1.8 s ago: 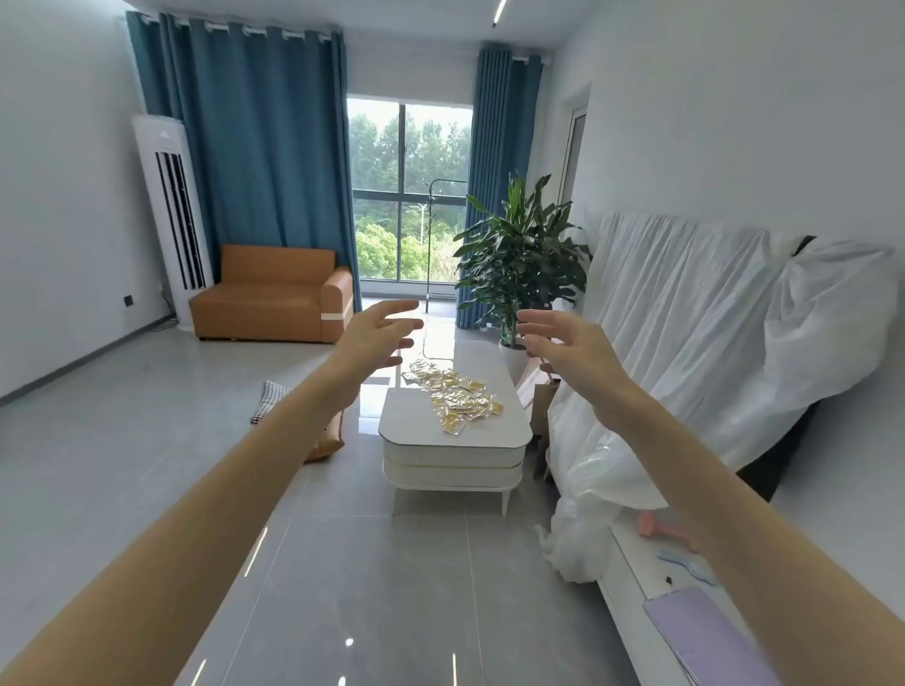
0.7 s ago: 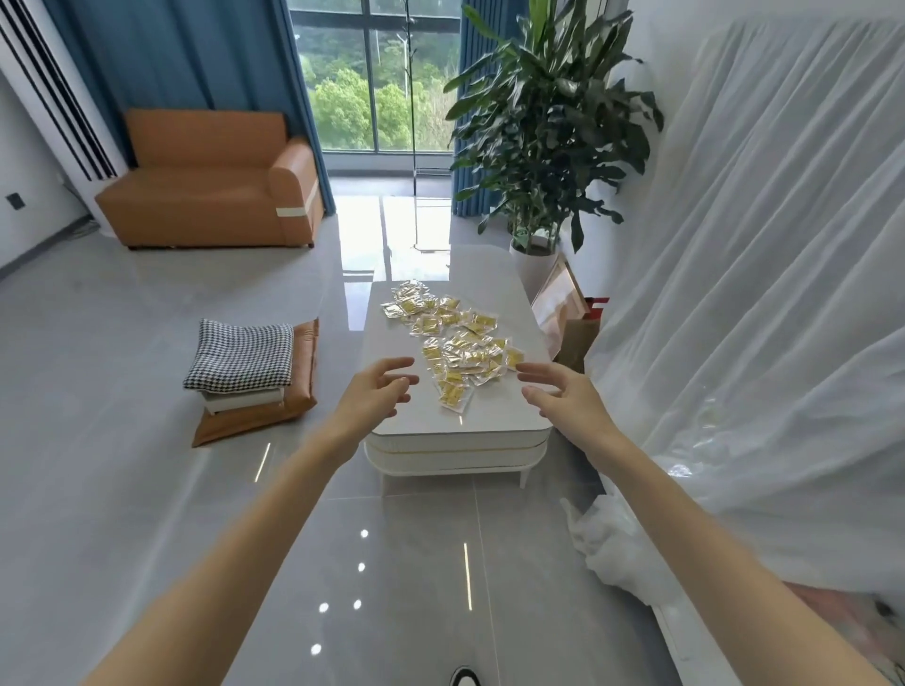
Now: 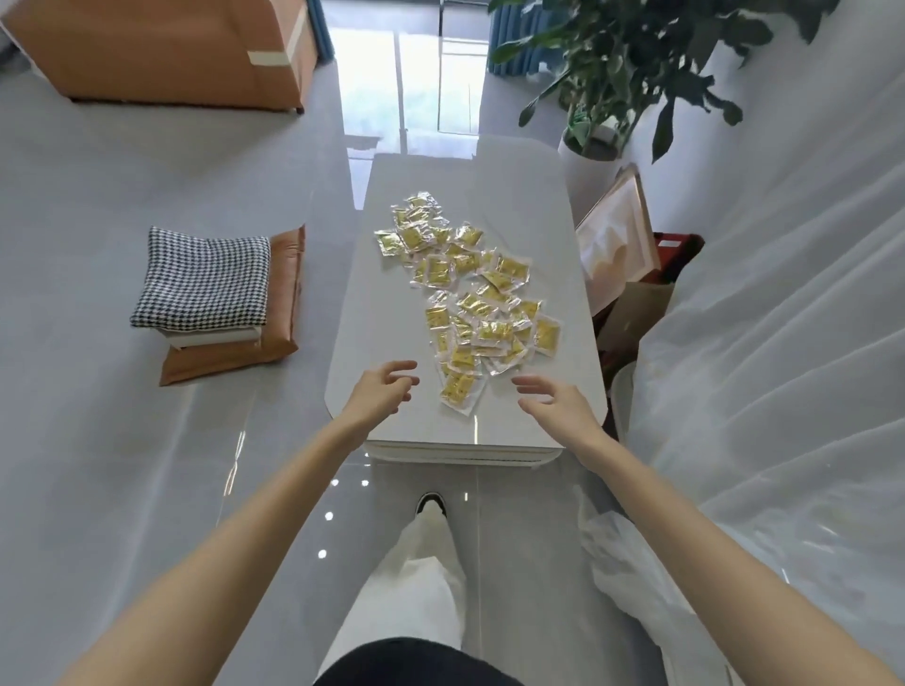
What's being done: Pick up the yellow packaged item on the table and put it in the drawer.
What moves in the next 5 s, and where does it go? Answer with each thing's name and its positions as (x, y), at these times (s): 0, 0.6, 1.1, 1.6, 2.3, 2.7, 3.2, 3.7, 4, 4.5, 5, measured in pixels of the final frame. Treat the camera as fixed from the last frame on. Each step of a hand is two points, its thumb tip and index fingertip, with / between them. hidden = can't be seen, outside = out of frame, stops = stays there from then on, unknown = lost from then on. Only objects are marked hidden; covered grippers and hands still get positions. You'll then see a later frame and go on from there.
pair of yellow packets: (460, 389) (460, 389) (460, 389) (460, 389) (463, 387) (472, 393) (472, 393) (424, 339) (365, 328) (159, 347) (54, 259)
yellow packet: (493, 331) (493, 331) (490, 326) (489, 341) (500, 358) (503, 377) (501, 372) (472, 317) (417, 304) (233, 320) (119, 256)
left hand: (404, 381)/(417, 364) (436, 335)/(441, 332) (446, 337)/(440, 337) (459, 350)/(446, 352) (448, 377)/(446, 382) (469, 387)/(446, 379) (475, 386)/(462, 390) (429, 329)/(416, 338) (372, 319)/(362, 327) (160, 336)/(152, 351) (60, 248)/(68, 263)
right hand: (520, 396)/(510, 378) (501, 332)/(494, 325) (495, 325)/(491, 308) (493, 342)/(493, 317) (486, 362)/(503, 346) (493, 376)/(507, 363) (501, 366)/(504, 361) (473, 308)/(476, 306) (418, 293)/(419, 290) (225, 308)/(229, 306) (107, 243)/(114, 240)

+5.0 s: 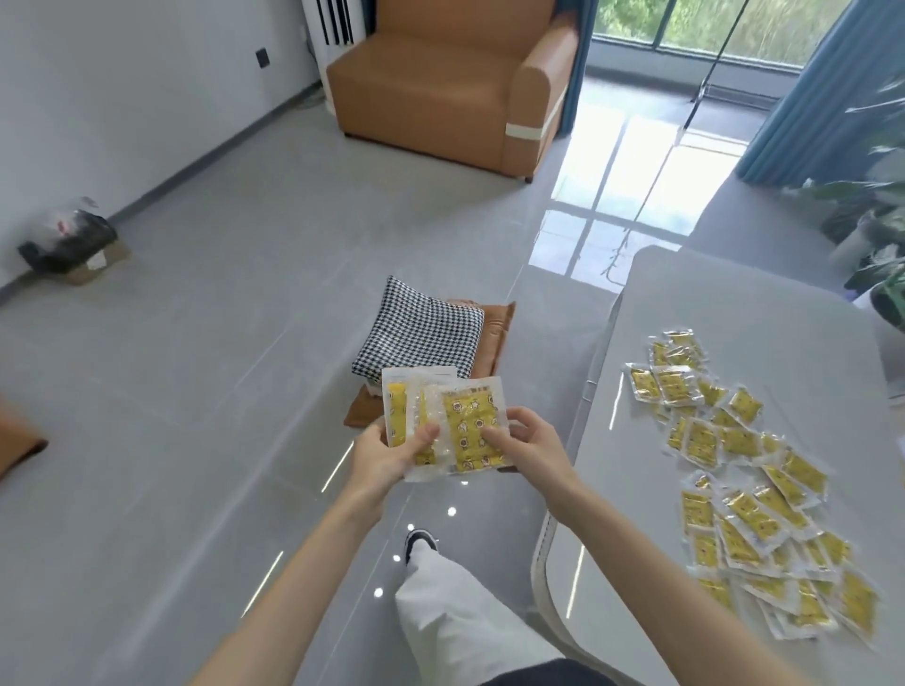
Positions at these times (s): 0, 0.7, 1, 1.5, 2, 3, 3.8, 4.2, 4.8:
white table drawer: hidden (592, 380) (592, 380) (592, 380) (592, 380) (577, 380) (562, 368) stops
pair of yellow packets: (414, 414) (449, 240) (506, 224) (565, 257) (553, 302) (506, 302) (542, 326) (566, 388) (555, 417)
yellow packet: (472, 426) (480, 273) (525, 264) (577, 282) (565, 323) (518, 322) (543, 361) (555, 422) (544, 444)
left hand: (443, 426)/(423, 420) (464, 257)/(455, 255) (514, 241)/(510, 239) (569, 270)/(563, 269) (556, 313)/(553, 310) (510, 312)/(507, 310) (544, 335)/(541, 334) (560, 388)/(560, 391) (553, 411)/(555, 413)
right hand: (483, 425)/(486, 419) (490, 272)/(500, 276) (538, 264)/(547, 268) (585, 314)/(595, 317) (569, 376)/(585, 371) (501, 365)/(530, 361) (541, 354)/(545, 366) (553, 412)/(553, 427) (539, 437)/(540, 440)

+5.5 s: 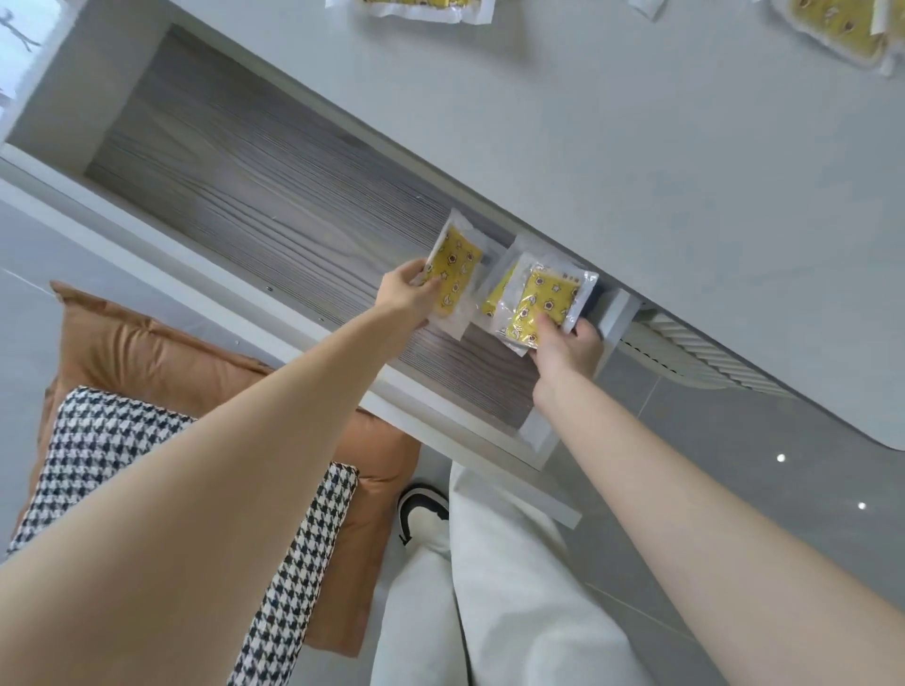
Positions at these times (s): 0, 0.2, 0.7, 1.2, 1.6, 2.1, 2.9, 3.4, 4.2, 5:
pair of yellow packets: (455, 272) (454, 265) (468, 261) (473, 266) (475, 278) (475, 278) (475, 278) (475, 278) hidden hidden
left hand: (437, 275)/(433, 256) (441, 283)/(427, 230) (457, 314)/(463, 266) (451, 311)/(463, 267) (410, 299)/(455, 242) unknown
right hand: (541, 316)/(560, 315) (542, 338)/(574, 318) (490, 354)/(503, 290) (506, 354)/(509, 300) (555, 325)/(530, 269) unknown

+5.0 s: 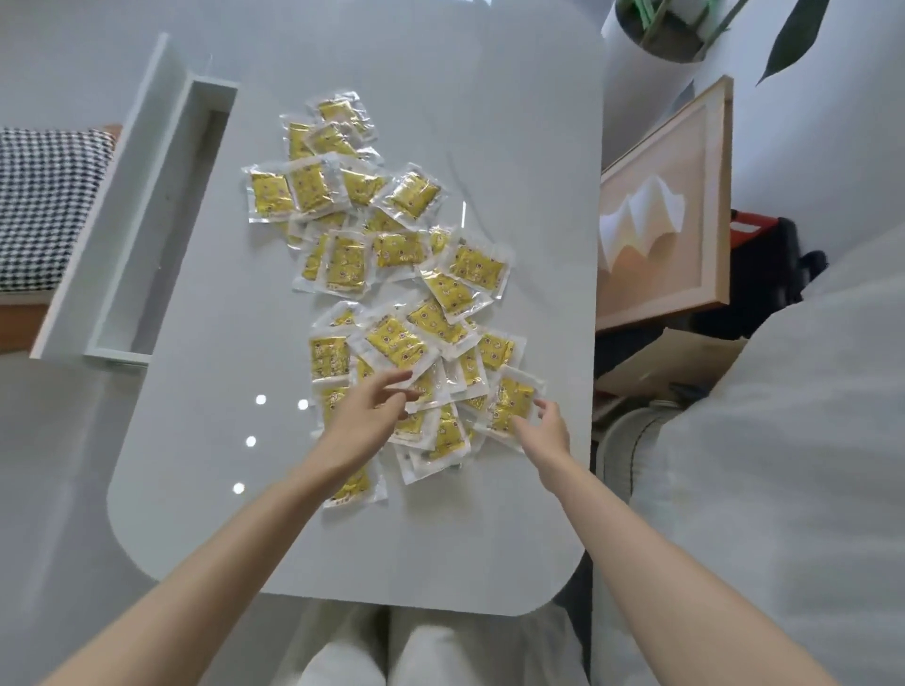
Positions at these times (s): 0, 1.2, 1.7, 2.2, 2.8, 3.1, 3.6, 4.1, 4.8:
yellow packet: (512, 405) (515, 395) (409, 333) (391, 350) (393, 387) (396, 419) (225, 529) outside outside
yellow packet: (351, 484) (350, 468) (351, 464) (346, 474) (300, 465) (267, 500) outside outside outside
yellow packet: (396, 341) (396, 341) (396, 341) (376, 372) (367, 408) (355, 462) (72, 671) outside outside
left hand: (397, 392)/(413, 367) (356, 445)/(318, 430) (364, 462)/(313, 457) (342, 468)/(321, 468) (291, 466)/(279, 460) (254, 510)/(243, 496) outside outside outside
right hand: (513, 415)/(533, 396) (496, 399)/(512, 404) (391, 344)/(416, 315) (385, 368)/(404, 334) (381, 400)/(402, 377) (379, 460)/(405, 416) outside/(141, 596) outside outside

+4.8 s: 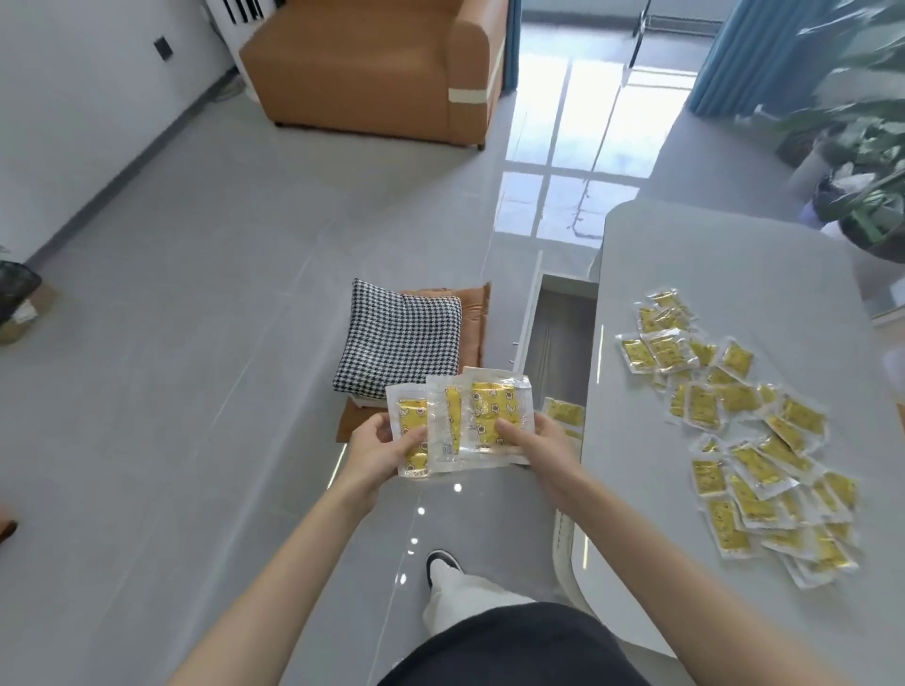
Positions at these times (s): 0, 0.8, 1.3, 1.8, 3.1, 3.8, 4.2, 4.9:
yellow packet: (496, 413) (476, 347) (535, 377) (557, 398) (559, 417) (567, 386) (564, 413) (565, 407)
yellow packet: (413, 430) (427, 301) (507, 309) (555, 329) (569, 376) (568, 367) (570, 373) (566, 375)
yellow packet: (454, 420) (455, 336) (520, 356) (548, 379) (558, 399) (562, 379) (567, 387) (567, 387)
left hand: (427, 430)/(415, 419) (432, 306)/(434, 304) (510, 311)/(508, 310) (559, 323)/(558, 328) (553, 361)/(565, 364) (553, 367)/(552, 369) (552, 375)/(554, 372) (544, 382)/(551, 382)
right hand: (489, 415)/(502, 410) (467, 346)/(478, 353) (530, 360)/(535, 396) (554, 388)/(551, 412) (551, 409)/(547, 423) (562, 392)/(560, 392) (558, 420)/(556, 420) (547, 408)/(557, 408)

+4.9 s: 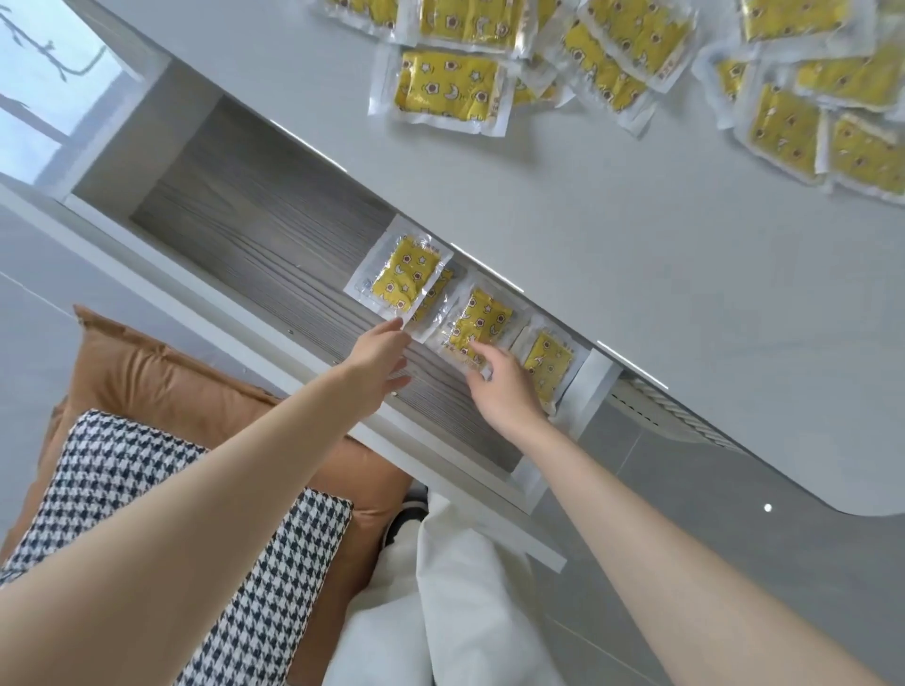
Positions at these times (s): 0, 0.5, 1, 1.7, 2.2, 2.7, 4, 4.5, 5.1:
yellow packet: (478, 324) (485, 342) (485, 342) (485, 342) (485, 342) (485, 342) hidden hidden hidden
yellow packet: (795, 14) (795, 14) (795, 14) (795, 14) (795, 14) (795, 14) (795, 14) (780, 34) (732, 61)
left hand: (408, 344)/(403, 320) (431, 366)/(447, 331) unknown
right hand: (471, 367)/(469, 337) (556, 399)/(528, 351) unknown

